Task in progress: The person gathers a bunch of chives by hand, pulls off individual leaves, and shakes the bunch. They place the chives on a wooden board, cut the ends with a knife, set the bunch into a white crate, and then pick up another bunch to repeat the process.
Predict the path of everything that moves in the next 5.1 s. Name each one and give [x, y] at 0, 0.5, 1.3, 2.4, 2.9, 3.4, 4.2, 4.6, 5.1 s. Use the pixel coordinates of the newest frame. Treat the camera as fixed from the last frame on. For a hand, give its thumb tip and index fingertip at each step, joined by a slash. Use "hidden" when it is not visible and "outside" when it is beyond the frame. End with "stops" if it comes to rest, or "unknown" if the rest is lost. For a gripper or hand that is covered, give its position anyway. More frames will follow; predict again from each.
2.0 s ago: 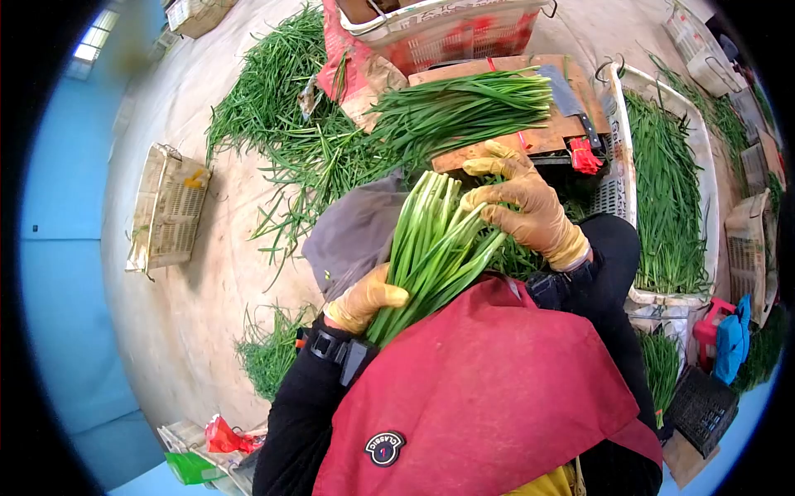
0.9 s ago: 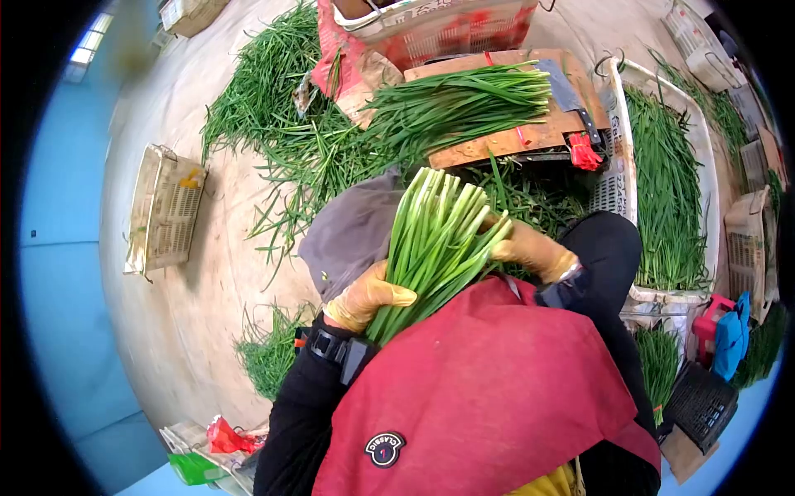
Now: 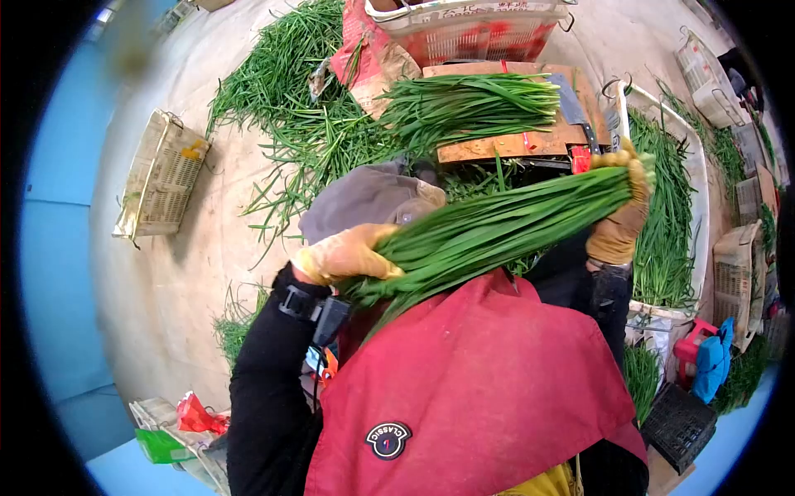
bunch of trimmed chives: [503, 229] [561, 204] [564, 200] [573, 196] [583, 187] [557, 178] [557, 178] [542, 182] [543, 214]
left hand: [403, 278]/[422, 249] [331, 235]/[347, 215] [452, 241]/[450, 256] [549, 232]/[567, 209] [590, 211]/[605, 186] [579, 227]/[586, 200] [585, 219]/[589, 200] [585, 222]/[590, 213] [563, 171]/[567, 164]
right hand: [635, 164]/[621, 137] [696, 211]/[693, 187] [691, 209]/[690, 188] [665, 180]/[658, 157] [629, 164]/[628, 144] [615, 166]/[618, 143] [605, 163]/[614, 139] [606, 164]/[613, 140] [590, 166]/[597, 143]

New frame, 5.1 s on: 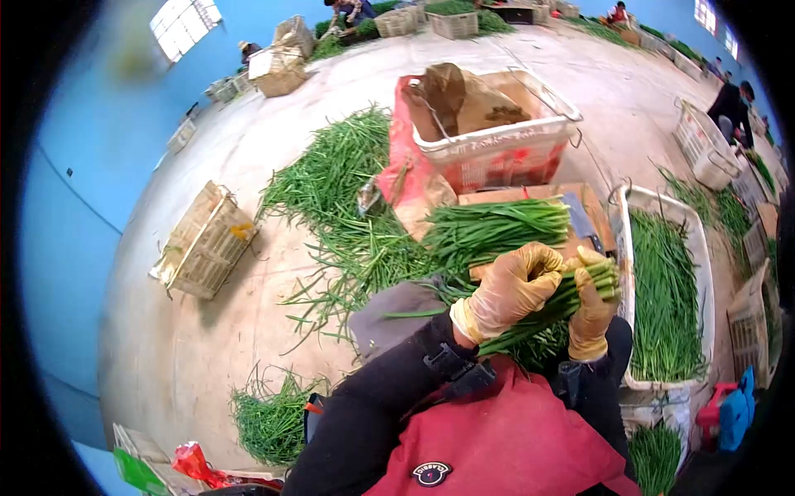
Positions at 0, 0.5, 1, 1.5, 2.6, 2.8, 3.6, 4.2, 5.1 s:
bunch of trimmed chives: [547, 310] [529, 327] [566, 286] [545, 229] [530, 226] [528, 227] [527, 228] [528, 224] [517, 225]
left hand: [558, 278]/[560, 274] [560, 287]/[570, 273] [562, 329]/[578, 243] [546, 244]/[549, 196] [540, 236]/[543, 193] [540, 235]/[541, 194] [539, 235]/[539, 195] [539, 234]/[545, 195] [528, 237]/[536, 199]
right hand: [579, 272]/[584, 255] [545, 285]/[557, 256] [592, 255]/[602, 232] [616, 233]/[614, 212] [590, 223]/[588, 210] [571, 219]/[568, 205] [587, 226]/[581, 232] [587, 218]/[587, 220] [660, 344]/[658, 345]

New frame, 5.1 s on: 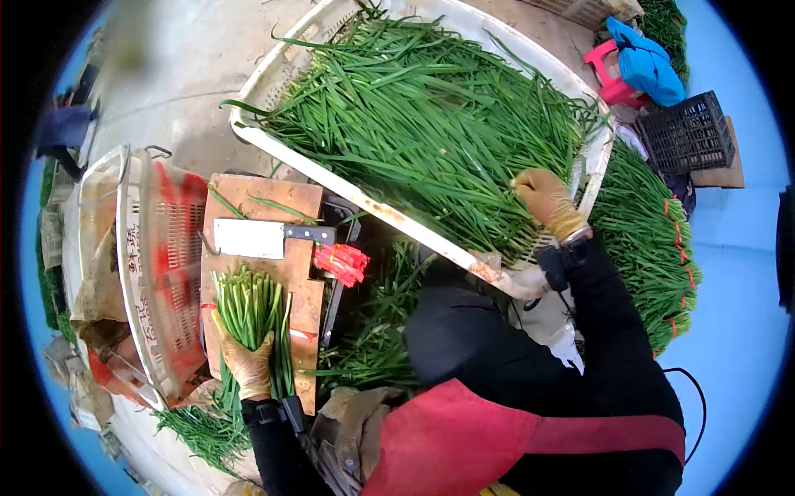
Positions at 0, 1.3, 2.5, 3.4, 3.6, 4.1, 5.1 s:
bunch of trimmed chives: [248, 322] [244, 375] stops
few chive stalks: [478, 174] [401, 281] outside [285, 484] [286, 485] [279, 479] hidden
left hand: [266, 342]/[215, 317] [409, 420]/[386, 370] outside/[313, 484] [273, 470]/[275, 447] [274, 469]/[276, 446] [266, 465]/[267, 447] [215, 425]/[189, 415]
right hand: [518, 186]/[516, 184] [560, 291]/[542, 269] [362, 447]/[344, 433] [304, 445]/[303, 437] [307, 442]/[307, 433] [297, 398]/[285, 387] [223, 319]/[221, 320]

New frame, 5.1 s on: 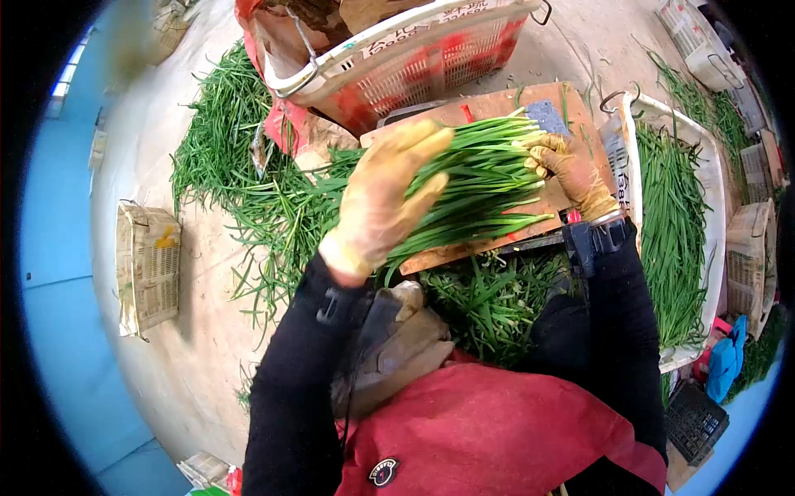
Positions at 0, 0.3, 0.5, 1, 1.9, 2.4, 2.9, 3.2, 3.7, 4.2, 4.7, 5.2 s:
left hand: [439, 179]/[447, 136] [466, 151]/[471, 143] [463, 150]/[468, 139] [455, 152]/[465, 139] [385, 207]/[381, 199] [383, 198]/[382, 178] [301, 198]/[300, 185] [373, 184]/[352, 145] [478, 149]/[476, 129] [496, 138]/[496, 125] [514, 197]/[496, 122] [505, 200]/[502, 127]
right hand: [533, 151]/[524, 147] [534, 152]/[525, 136] [558, 165]/[546, 154] [596, 305]/[589, 303] [424, 195]/[407, 183] [396, 195]/[393, 191] [398, 187]/[385, 173] [453, 296]/[436, 267] [526, 239]/[513, 217] [560, 204]/[546, 190] [528, 195]/[520, 182] [552, 181]/[542, 169]

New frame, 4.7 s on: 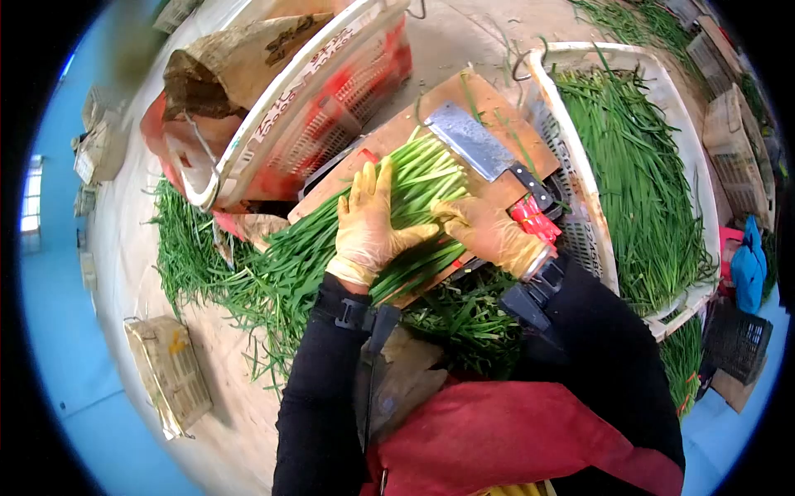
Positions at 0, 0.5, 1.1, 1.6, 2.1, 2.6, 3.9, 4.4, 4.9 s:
left hand: [430, 232]/[384, 164] [431, 233]/[392, 166] [432, 231]/[400, 161] [432, 233]/[398, 160] [433, 236]/[392, 164] [440, 232]/[396, 162] [429, 232]/[394, 161] [432, 233]/[390, 166] [435, 232]/[389, 166]
right hand: [447, 223]/[436, 211] [459, 205]/[447, 194] [615, 147]/[628, 129] [606, 135]/[634, 108] [619, 141]/[637, 113] [625, 147]/[634, 124] [561, 106]/[563, 103] [567, 116]/[570, 107] [572, 128]/[570, 117]

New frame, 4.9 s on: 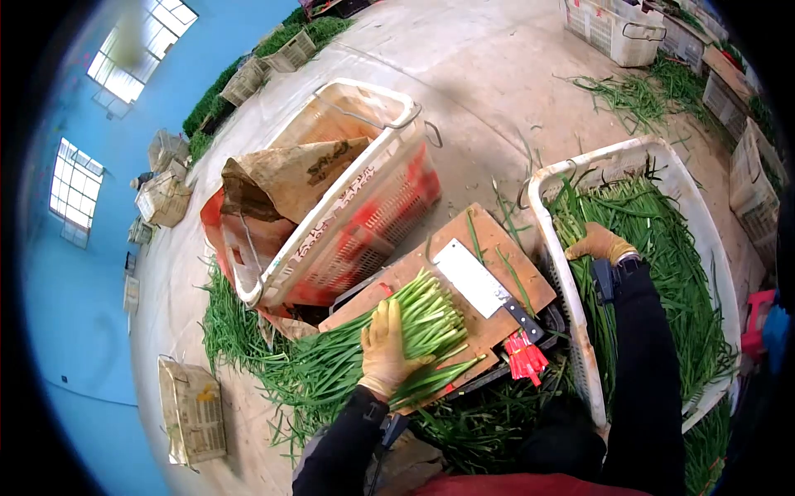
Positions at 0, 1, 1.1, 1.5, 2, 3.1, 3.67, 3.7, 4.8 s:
bunch of untrimmed chives: [586, 254] [684, 353] [713, 376] hidden hidden [620, 424] [625, 422] [625, 422] [635, 412]
left hand: [429, 360]/[391, 305] [364, 401]/[311, 362] [363, 421]/[306, 381] [347, 471]/[294, 431] [353, 492]/[348, 468] outside/[478, 492] [526, 430]/[535, 417] [528, 431]/[536, 417] [606, 478]/[615, 458]
right hand: [569, 255]/[571, 240] [720, 273]/[725, 247] [760, 278]/[764, 262] unknown

